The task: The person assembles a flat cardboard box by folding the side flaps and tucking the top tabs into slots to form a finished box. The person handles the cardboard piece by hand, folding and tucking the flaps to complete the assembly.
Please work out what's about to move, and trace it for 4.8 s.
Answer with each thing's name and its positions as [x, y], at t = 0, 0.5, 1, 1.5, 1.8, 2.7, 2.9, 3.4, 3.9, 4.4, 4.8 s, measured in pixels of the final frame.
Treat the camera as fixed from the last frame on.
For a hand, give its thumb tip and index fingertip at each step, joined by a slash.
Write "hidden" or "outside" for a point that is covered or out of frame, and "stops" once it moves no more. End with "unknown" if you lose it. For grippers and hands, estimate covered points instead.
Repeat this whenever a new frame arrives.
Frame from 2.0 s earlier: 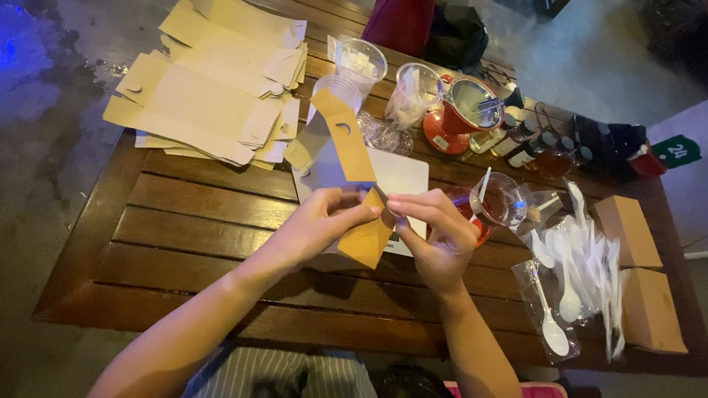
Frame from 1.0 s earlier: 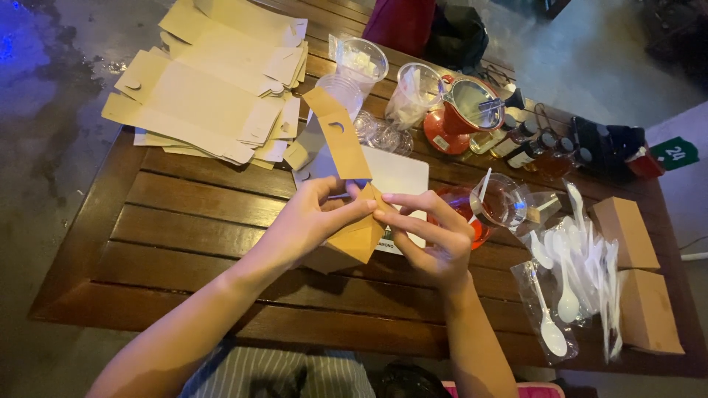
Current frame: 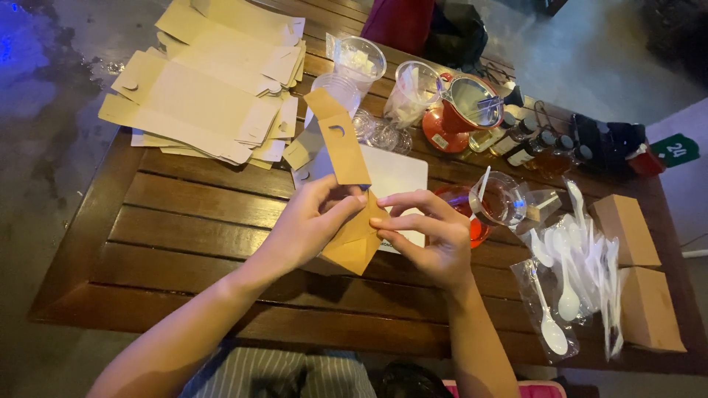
brown cardboard takeaway box: [345, 199] [356, 205] [361, 214] [349, 241] [348, 243] [351, 254] [353, 255] stops
left hand: [364, 204]/[366, 208] [392, 236]/[392, 243] [395, 246]/[403, 236] [367, 196]/[363, 157] [370, 197]/[361, 159] [372, 199]/[367, 191] [376, 202]/[365, 189] [386, 213]/[376, 199] [383, 213]/[372, 206] [381, 214]/[377, 215] [383, 215]/[382, 216]
right hand: [377, 226]/[379, 226] [380, 234]/[402, 192] [408, 201]/[425, 172] [386, 221]/[388, 178] [384, 217]/[381, 184] [396, 201]/[393, 197] [391, 209]/[390, 204] [398, 209]/[398, 216] [395, 210]/[398, 216] stops

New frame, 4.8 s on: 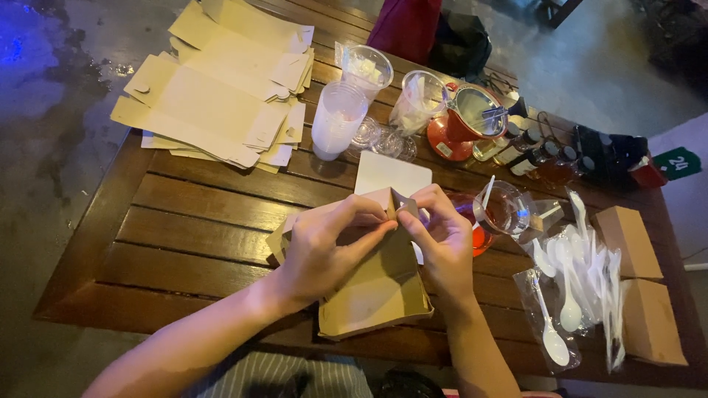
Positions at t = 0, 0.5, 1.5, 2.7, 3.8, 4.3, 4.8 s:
brown cardboard takeaway box: [360, 263] [360, 262] [353, 262] [356, 270] [357, 272] [370, 252] [378, 225]
left hand: [389, 221]/[388, 221] [388, 233]/[390, 230] [381, 235]/[398, 236] [395, 239]/[403, 233] [399, 237]/[411, 224] [375, 207]/[382, 186] [344, 181]/[340, 163]
right hand: [401, 212]/[399, 218] [401, 213]/[403, 221] [398, 216]/[401, 218] [406, 214]/[407, 217] [395, 227]/[403, 214] [420, 196]/[427, 193] [432, 197]/[436, 154]

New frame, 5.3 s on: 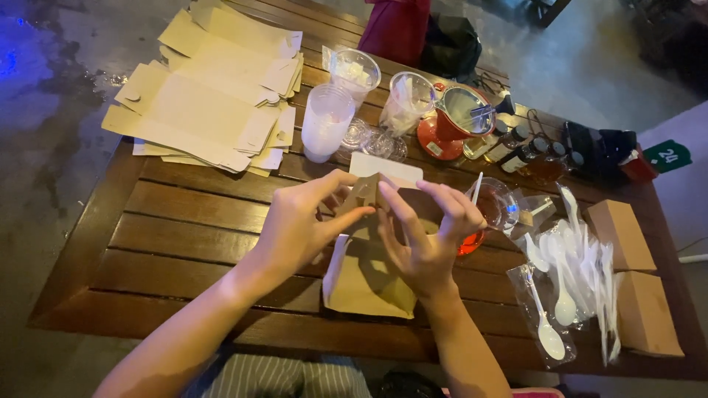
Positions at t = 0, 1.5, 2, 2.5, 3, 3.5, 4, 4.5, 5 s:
brown cardboard takeaway box: [376, 245] [386, 247] [391, 249] [388, 248] stops
left hand: [369, 210]/[361, 189] [373, 209]/[371, 209] [374, 213]/[372, 211] [374, 212]/[368, 212] stops
right hand: [382, 210]/[388, 188] [388, 211]/[423, 213] [390, 215]/[418, 216] [388, 216]/[410, 228] [384, 214]/[407, 233] [383, 216]/[408, 235] [384, 216]/[412, 233] stops

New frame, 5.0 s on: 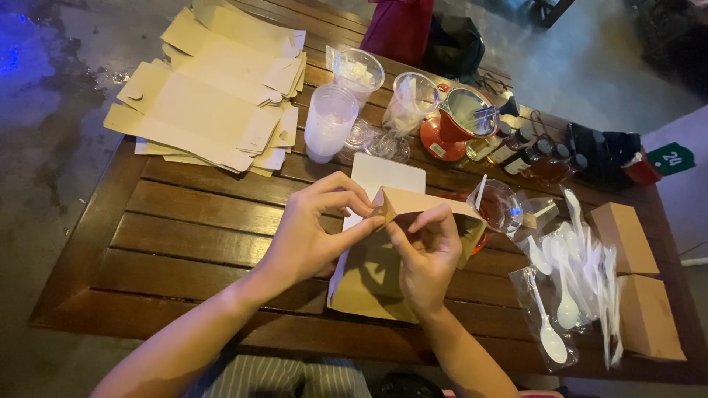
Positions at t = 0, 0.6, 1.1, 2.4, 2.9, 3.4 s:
brown cardboard takeaway box: [391, 251] [395, 249] [401, 247] [353, 242] [347, 243] [307, 253]
left hand: [379, 220]/[371, 220] [382, 218]/[375, 214] [388, 225]/[370, 204] [325, 179]/[318, 149] [346, 205]/[317, 166] [258, 220]/[247, 172]
right hand: [389, 221]/[417, 233] [390, 219]/[422, 232] [380, 221]/[404, 231] [351, 243]/[332, 207] [355, 236]/[337, 222] [361, 257]/[358, 235]

